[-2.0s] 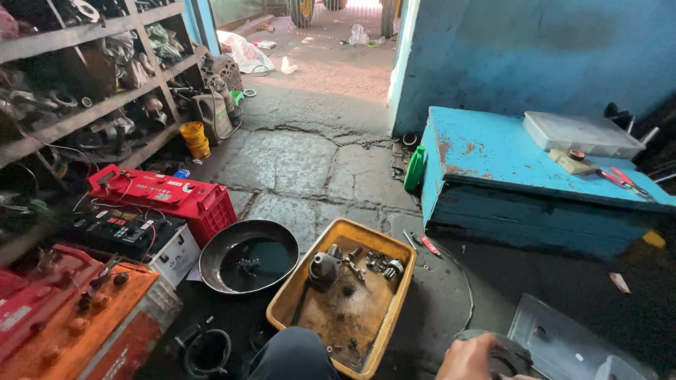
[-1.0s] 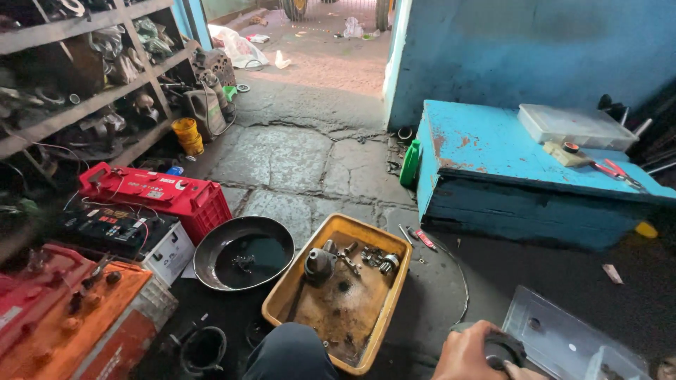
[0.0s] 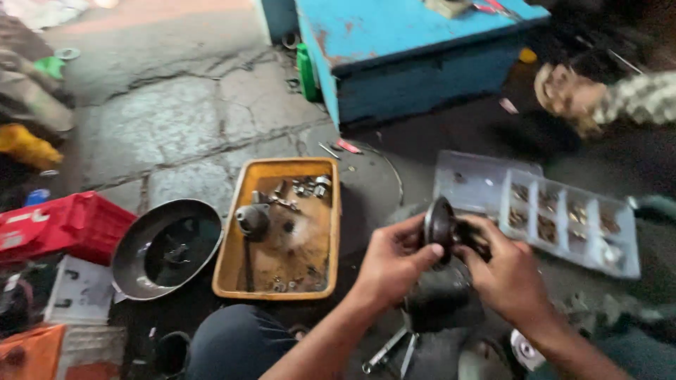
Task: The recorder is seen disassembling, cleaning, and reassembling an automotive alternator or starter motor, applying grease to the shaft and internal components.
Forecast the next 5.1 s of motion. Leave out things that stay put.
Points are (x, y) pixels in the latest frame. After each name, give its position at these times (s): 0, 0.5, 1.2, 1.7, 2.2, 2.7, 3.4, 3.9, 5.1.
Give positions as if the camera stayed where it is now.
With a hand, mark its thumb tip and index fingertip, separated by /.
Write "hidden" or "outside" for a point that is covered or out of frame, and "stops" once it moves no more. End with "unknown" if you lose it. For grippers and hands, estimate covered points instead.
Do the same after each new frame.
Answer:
round metal plate with center hole: (439, 230) (447, 227) (447, 229) (448, 230) (454, 236) (452, 242) (445, 256) (436, 259) (443, 262)
left hand: (440, 251)/(442, 217) (453, 264)/(446, 214) (452, 270)/(445, 216) (449, 271)/(445, 219) (453, 280)/(454, 227) (432, 245)/(425, 217) (431, 249)/(431, 238) (426, 249)/(424, 237) (429, 259)/(422, 244)
right hand: (458, 250)/(460, 219) (464, 252)/(468, 219) (460, 256)/(464, 224) (460, 256)/(466, 223) (476, 235)/(459, 241) (479, 230)/(452, 229) (479, 229)/(449, 233) (468, 236)/(440, 244) (471, 234)/(450, 236)

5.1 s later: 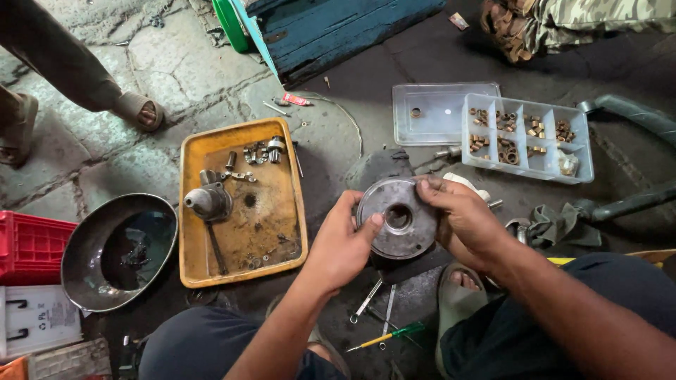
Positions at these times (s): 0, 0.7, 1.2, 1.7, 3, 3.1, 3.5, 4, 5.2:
round metal plate with center hole: (397, 217) (380, 212) (360, 195) (360, 199) (358, 202) (343, 187) (327, 184) (354, 216) (496, 238)
small metal bushing ring: hidden hidden hidden hidden (435, 175) (456, 156) (455, 191) (419, 205) (414, 199)
left hand: (382, 217)/(373, 202) (391, 212)/(388, 195) (365, 198)/(366, 186) (334, 186)/(354, 180) (324, 176)/(346, 177) (307, 170)/(324, 166) (327, 187)/(312, 164) (353, 214)/(348, 191) (415, 288)/(394, 230)
right hand: (421, 182)/(401, 187) (408, 169)/(396, 179) (408, 184)/(404, 182) (409, 187)/(396, 183) (434, 187)/(422, 169) (455, 168)/(453, 144) (442, 203)/(443, 180) (421, 198)/(430, 181) (507, 225)/(503, 226)

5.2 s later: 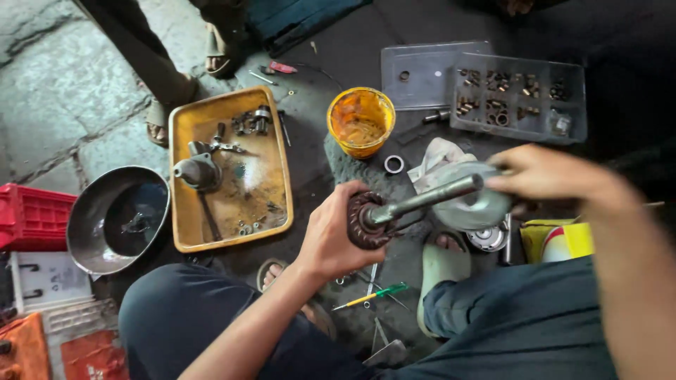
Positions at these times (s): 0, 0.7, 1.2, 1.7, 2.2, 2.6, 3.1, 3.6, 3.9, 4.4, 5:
round metal plate with center hole: (470, 196) (378, 186) stops
motor armature with splined shaft: (372, 220) (304, 235) (334, 263) (340, 261) (315, 235) (329, 259) (338, 266) (342, 270) (344, 274) (343, 297) (334, 292)
left hand: (382, 246)/(362, 187) (331, 246)/(307, 216) (347, 254)/(327, 246) (344, 255)/(333, 248) (342, 247)/(316, 220) (346, 264)/(326, 238) (353, 271)/(329, 242) (358, 277)/(336, 248) (358, 282)/(338, 253) (360, 289)/(353, 260) (310, 278)/(370, 275)
right hand: (485, 185)/(482, 186) (429, 159)/(438, 138) (341, 144)/(355, 117) (352, 145)/(363, 140) (382, 149)/(384, 121) (376, 255)/(341, 207) (387, 236)/(369, 209) (390, 278)/(364, 234) (399, 252)/(348, 238) (396, 212)/(376, 190) (383, 252)/(372, 230)

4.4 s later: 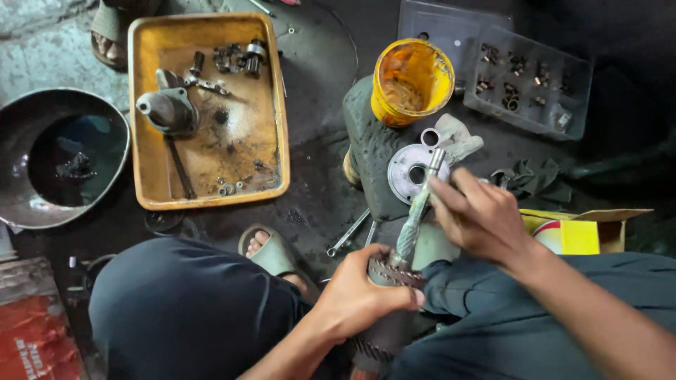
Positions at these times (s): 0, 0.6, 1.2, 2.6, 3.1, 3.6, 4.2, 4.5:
motor armature with splined shaft: (389, 301) (402, 307) (393, 295) (394, 308) (385, 318) (365, 319) (376, 322) (397, 308)
left hand: (415, 297)/(391, 257) (378, 290)/(435, 286) (417, 282)/(403, 251) (376, 289)/(421, 284) (353, 293)/(427, 281) (319, 284)/(410, 285) (337, 288)/(426, 296) (402, 305)/(423, 274)
right hand: (438, 208)/(424, 182) (429, 253)/(425, 230) (456, 254)/(413, 234) (419, 265)/(413, 239) (436, 225)/(406, 201) (428, 285)/(400, 272) (431, 252)/(410, 229) (461, 244)/(452, 213)

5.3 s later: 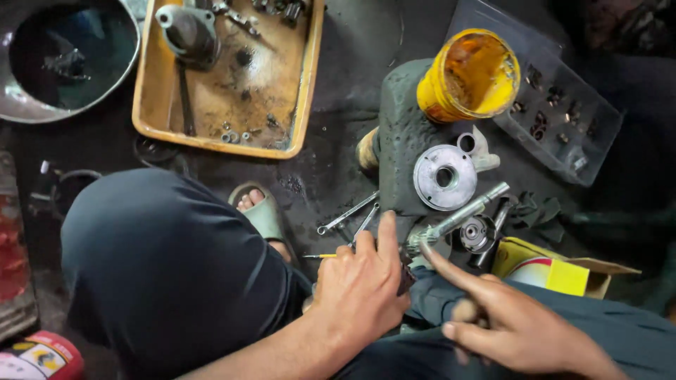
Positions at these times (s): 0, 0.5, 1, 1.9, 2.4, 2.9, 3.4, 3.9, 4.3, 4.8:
motor armature with splined shaft: (401, 269) (390, 265) (398, 301) (384, 299) (396, 311) (400, 272) (383, 295) (385, 302) (394, 303) (378, 294)
left hand: (403, 301)/(380, 214) (394, 300)/(369, 206) (418, 314)/(404, 232) (351, 245)/(452, 244) (372, 281)/(440, 272) (431, 282)/(337, 181) (415, 287)/(350, 198) (413, 286)/(373, 203) (404, 284)/(392, 208) (373, 270)/(382, 211)
right hand: (456, 336)/(428, 252) (459, 251)/(431, 203) (448, 253)/(458, 189) (470, 268)/(435, 246) (453, 248)/(424, 217) (457, 237)/(421, 194) (472, 306)/(470, 199) (448, 297)/(418, 204) (455, 239)/(457, 205) (459, 255)/(435, 218)

